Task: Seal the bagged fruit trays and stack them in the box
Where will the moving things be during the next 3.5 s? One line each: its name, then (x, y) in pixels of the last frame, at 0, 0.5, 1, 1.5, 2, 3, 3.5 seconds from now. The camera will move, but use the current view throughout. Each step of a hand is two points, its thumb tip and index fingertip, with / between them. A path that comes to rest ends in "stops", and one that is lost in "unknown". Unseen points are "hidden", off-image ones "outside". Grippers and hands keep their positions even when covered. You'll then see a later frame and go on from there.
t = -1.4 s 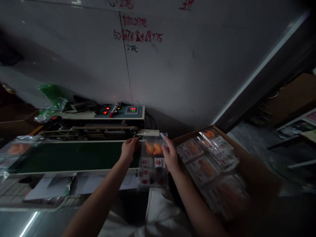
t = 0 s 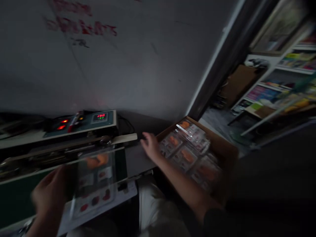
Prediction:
bagged fruit tray: (193, 135) (194, 134) (196, 133) (167, 153) (128, 180) (135, 176) (130, 172)

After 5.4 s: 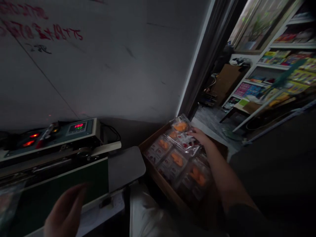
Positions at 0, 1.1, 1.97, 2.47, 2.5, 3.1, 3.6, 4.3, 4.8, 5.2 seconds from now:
bagged fruit tray: (185, 136) (62, 224) (73, 205) (53, 210) (51, 211) outside hidden hidden hidden hidden
bagged fruit tray: hidden (178, 144) (178, 144) (178, 144) (178, 144) (178, 144) (178, 140) (183, 131) (89, 215) (88, 210)
left hand: (85, 190)/(84, 187) (90, 170)/(92, 170) (97, 159)/(95, 162) (89, 162)/(87, 163) (89, 162)/(87, 163) (36, 197)/(35, 195) unknown
right hand: (187, 133)/(188, 132) (120, 172)/(126, 150) (121, 157)/(121, 149) (114, 156)/(115, 149) (113, 156)/(114, 149) (100, 164)/(103, 156) (180, 137)/(183, 134) (186, 134)/(189, 129) (126, 149)/(124, 153) (143, 141)/(144, 141)

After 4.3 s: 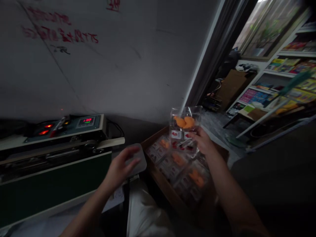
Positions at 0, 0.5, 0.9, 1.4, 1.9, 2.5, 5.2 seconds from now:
bagged fruit tray: (184, 131) (95, 191) (90, 192) (103, 187) (104, 177) (99, 177) (20, 194)
left hand: (141, 159)/(139, 150) (106, 165)/(111, 160) (98, 160)/(101, 159) (99, 160)/(99, 162) (101, 151)/(101, 153) (99, 152)/(98, 154) unknown
right hand: (188, 134)/(190, 130) (131, 142)/(129, 146) (147, 137)/(147, 137) (128, 158)/(129, 145) (124, 151)/(126, 143) (121, 150)/(122, 143) (129, 166)/(130, 162)

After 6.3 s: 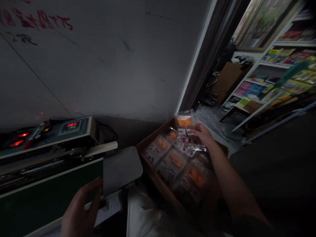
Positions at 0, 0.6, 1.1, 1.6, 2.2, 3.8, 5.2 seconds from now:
bagged fruit tray: (188, 130) (104, 208) (103, 197) (107, 191) (105, 184) outside outside
bagged fruit tray: (157, 149) (157, 149) (157, 149) (157, 149) (157, 149) (157, 148) (88, 198)
left hand: (102, 190)/(101, 181) (90, 188)/(96, 177) (82, 173)/(88, 172) (90, 167)/(91, 167) (93, 159)/(93, 161) unknown
right hand: (189, 131)/(191, 129) (116, 160)/(116, 163) (115, 167)/(116, 154) (117, 164)/(117, 152) (117, 158)/(119, 148) (170, 135)/(170, 136) (118, 159)/(120, 147)

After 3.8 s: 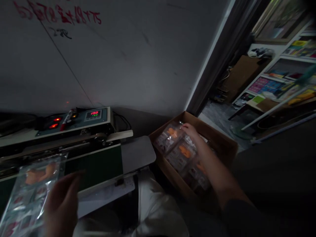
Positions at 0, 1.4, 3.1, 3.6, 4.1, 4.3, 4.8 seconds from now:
bagged fruit tray: (167, 138) (117, 169) outside stops
bagged fruit tray: hidden (163, 144) (167, 142) (164, 129) (114, 177) (113, 177) (112, 171)
right hand: (180, 126)/(180, 128) (134, 144)/(135, 134) (178, 132)/(180, 134) (180, 113)/(181, 114) (137, 144)/(141, 132) (135, 147)/(136, 137) (135, 145)/(136, 137)

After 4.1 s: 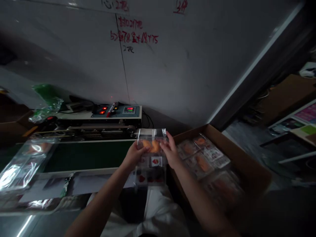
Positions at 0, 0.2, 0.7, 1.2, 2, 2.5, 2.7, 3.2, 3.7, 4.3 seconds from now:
bagged fruit tray: (151, 159) (148, 158) (144, 155) (141, 156) (124, 158) (115, 152) stops
bagged fruit tray: (200, 165) (200, 165) (200, 165) (200, 165) (200, 165) (200, 165) (198, 161) (191, 148) (146, 158) (141, 156)
left hand: (150, 147)/(146, 144) (139, 140)/(138, 141) (138, 137)/(137, 137) unknown
right hand: (162, 141)/(165, 132) (158, 144)/(159, 135) (157, 142)/(158, 136) (155, 141)/(156, 136) (142, 140)/(143, 134) (195, 141)/(195, 142) unknown

